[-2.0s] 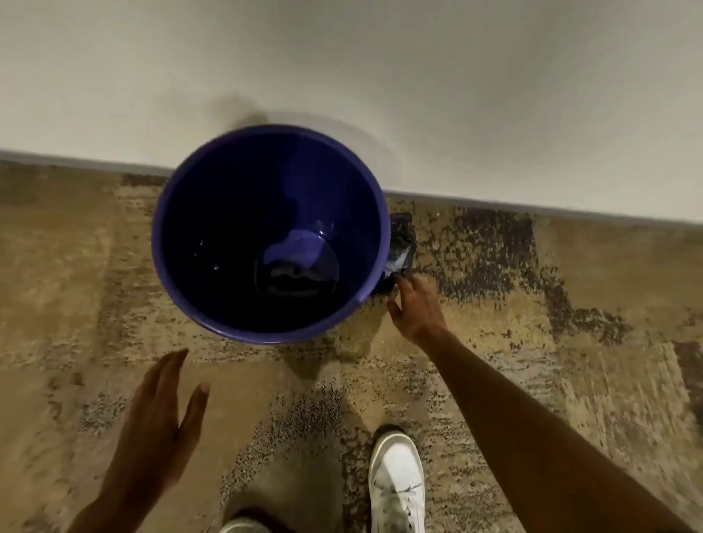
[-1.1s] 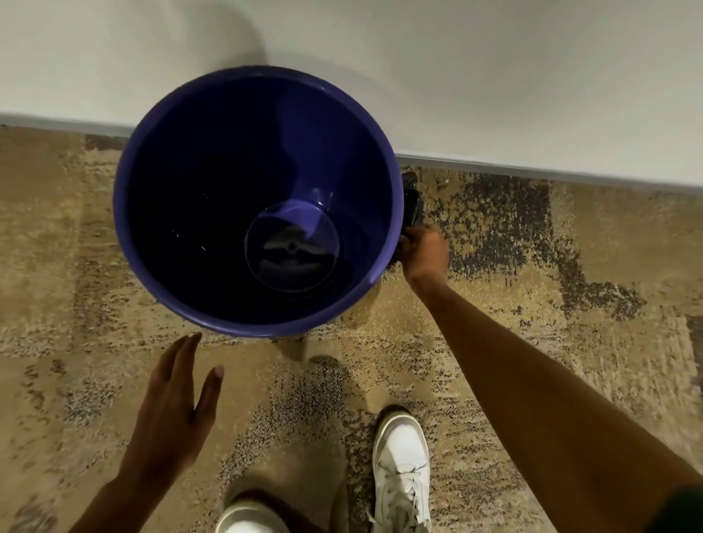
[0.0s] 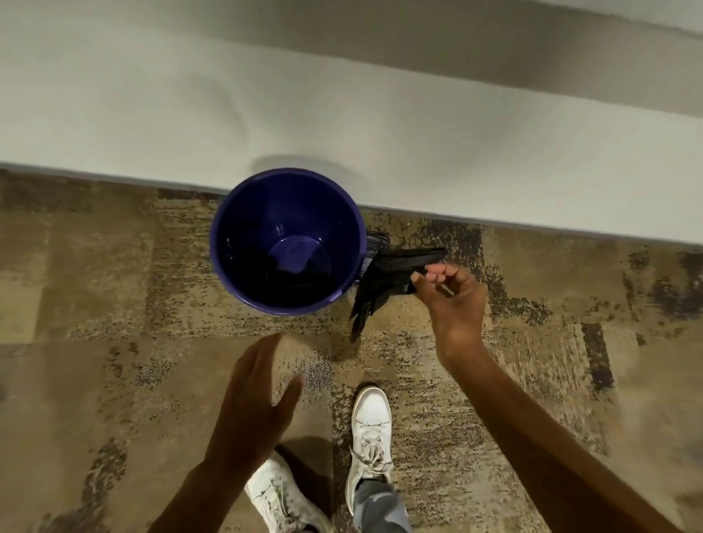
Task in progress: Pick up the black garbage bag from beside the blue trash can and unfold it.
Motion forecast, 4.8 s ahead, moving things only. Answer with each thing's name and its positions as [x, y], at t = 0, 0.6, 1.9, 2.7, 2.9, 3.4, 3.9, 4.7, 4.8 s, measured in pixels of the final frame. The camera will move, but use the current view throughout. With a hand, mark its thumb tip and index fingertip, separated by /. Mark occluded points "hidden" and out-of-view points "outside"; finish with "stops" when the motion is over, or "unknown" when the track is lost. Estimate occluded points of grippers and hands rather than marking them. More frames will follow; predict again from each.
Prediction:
black garbage bag: [387, 280] [310, 351] [330, 397] [324, 384] [316, 392] [327, 377] [319, 357] [320, 316] [324, 307]
left hand: [304, 375]/[281, 330] [291, 357]/[286, 377] [317, 377]/[309, 383] [300, 354]/[286, 383] [340, 391]/[305, 400] [324, 383]/[289, 405] [307, 352]/[295, 386] [197, 361]/[213, 366] [186, 363]/[202, 361]
right hand: [416, 281]/[426, 271] [354, 280]/[364, 262] [326, 401]/[347, 392] [376, 368]/[372, 366] [391, 345]/[386, 340] [426, 304]/[422, 287] [375, 321]/[402, 309] [429, 322]/[423, 330] [448, 319]/[444, 328]

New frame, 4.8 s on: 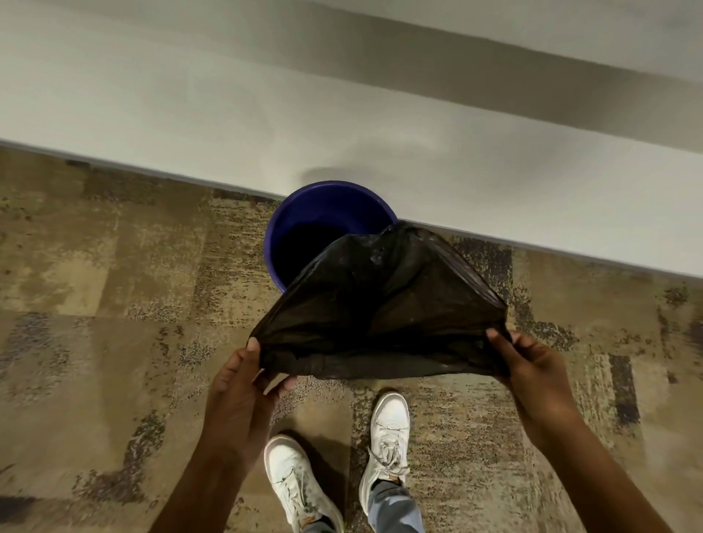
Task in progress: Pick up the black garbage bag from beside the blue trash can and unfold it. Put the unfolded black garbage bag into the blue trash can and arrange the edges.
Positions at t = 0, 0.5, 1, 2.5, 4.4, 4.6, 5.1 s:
black garbage bag: [379, 308] [404, 351] [373, 369] [368, 242] [329, 222] [330, 221] [335, 238]
left hand: [258, 343]/[272, 344] [274, 321]/[290, 320] [336, 328]/[354, 316] [223, 135]/[223, 142] [267, 222]/[269, 234] [264, 228]/[275, 239] [283, 271]/[278, 273]
right hand: [487, 330]/[479, 338] [526, 404]/[550, 392] [411, 355]/[406, 323] [511, 75]/[493, 56] [389, 208]/[394, 214] [391, 211]/[397, 225] [399, 249]/[398, 245]

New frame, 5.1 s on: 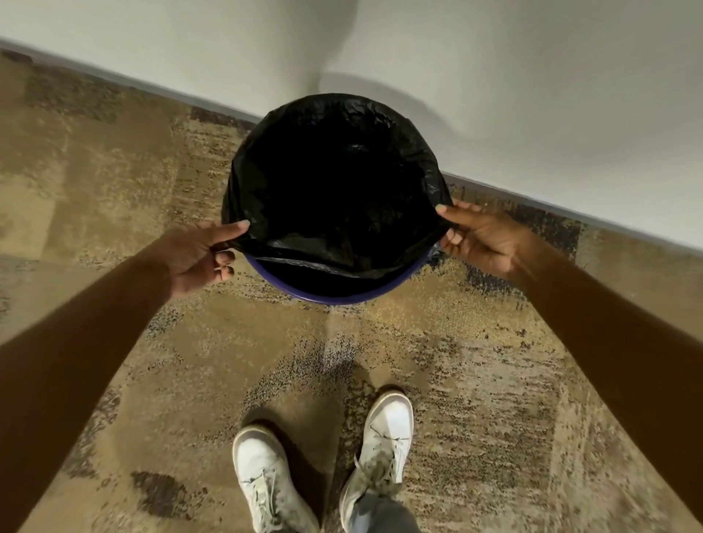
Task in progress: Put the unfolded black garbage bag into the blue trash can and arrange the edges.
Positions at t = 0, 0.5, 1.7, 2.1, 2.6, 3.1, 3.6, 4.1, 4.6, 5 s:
black garbage bag: [335, 187] [334, 197] [337, 203] [346, 212] [334, 202] [335, 199] [348, 198] [364, 199] [352, 210] [351, 199]
left hand: [249, 231]/[242, 234] [256, 273]/[254, 277] [294, 298]/[295, 301] [302, 309]/[302, 311] [288, 299]/[292, 301] [291, 300]/[289, 302] [291, 291]/[288, 294] [292, 281]/[296, 282] [278, 290]/[283, 290] [281, 279]/[289, 262]
right hand: [435, 213]/[434, 208] [415, 280]/[413, 265] [418, 270]/[410, 269] [419, 293]/[413, 290] [411, 270]/[408, 265] [452, 240]/[429, 249] [440, 219]/[427, 238] [421, 286]/[406, 291] [387, 319]/[396, 310] [382, 298]/[391, 282]

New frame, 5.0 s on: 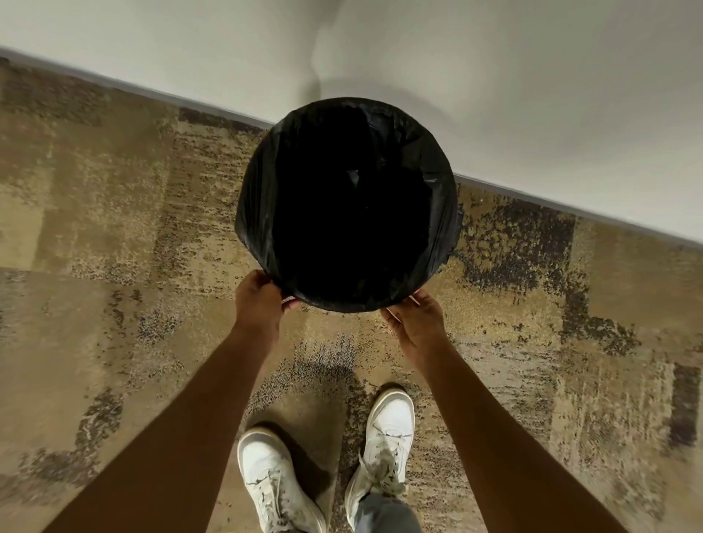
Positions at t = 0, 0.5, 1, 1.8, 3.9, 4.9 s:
black garbage bag: [348, 204] [346, 202] [347, 204] [348, 201] [369, 197] [351, 205]
left hand: [280, 288]/[288, 270] [283, 274]/[288, 259] [246, 246]/[260, 247] [245, 219]/[240, 217] [333, 247]/[334, 248] [266, 240]/[252, 218]
right hand: [382, 302]/[391, 286] [384, 300]/[391, 287] [408, 285]/[411, 276] [443, 235]/[433, 234] [363, 251]/[365, 235] [326, 179]/[316, 163]

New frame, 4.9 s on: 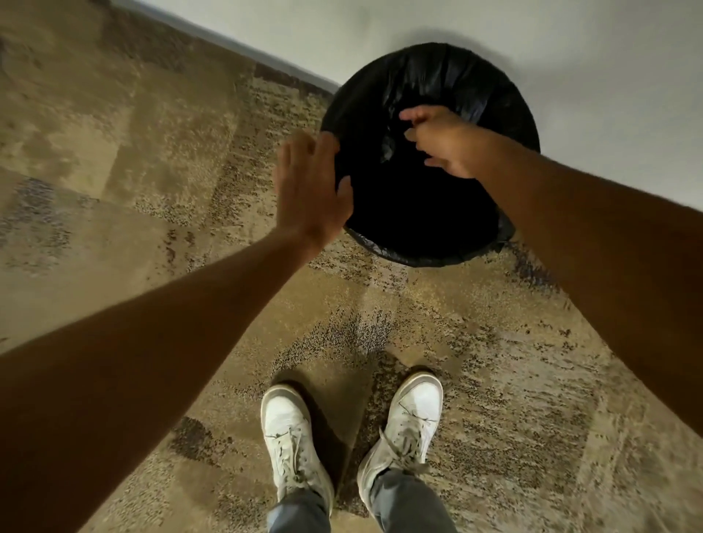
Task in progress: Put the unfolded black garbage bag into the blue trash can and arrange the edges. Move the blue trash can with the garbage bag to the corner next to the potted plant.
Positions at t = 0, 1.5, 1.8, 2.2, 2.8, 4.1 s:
black garbage bag: [431, 156] outside hidden hidden hidden hidden
blue plastic trash can: [431, 158] outside hidden hidden hidden hidden
right hand: [407, 129]/[397, 114] outside unknown

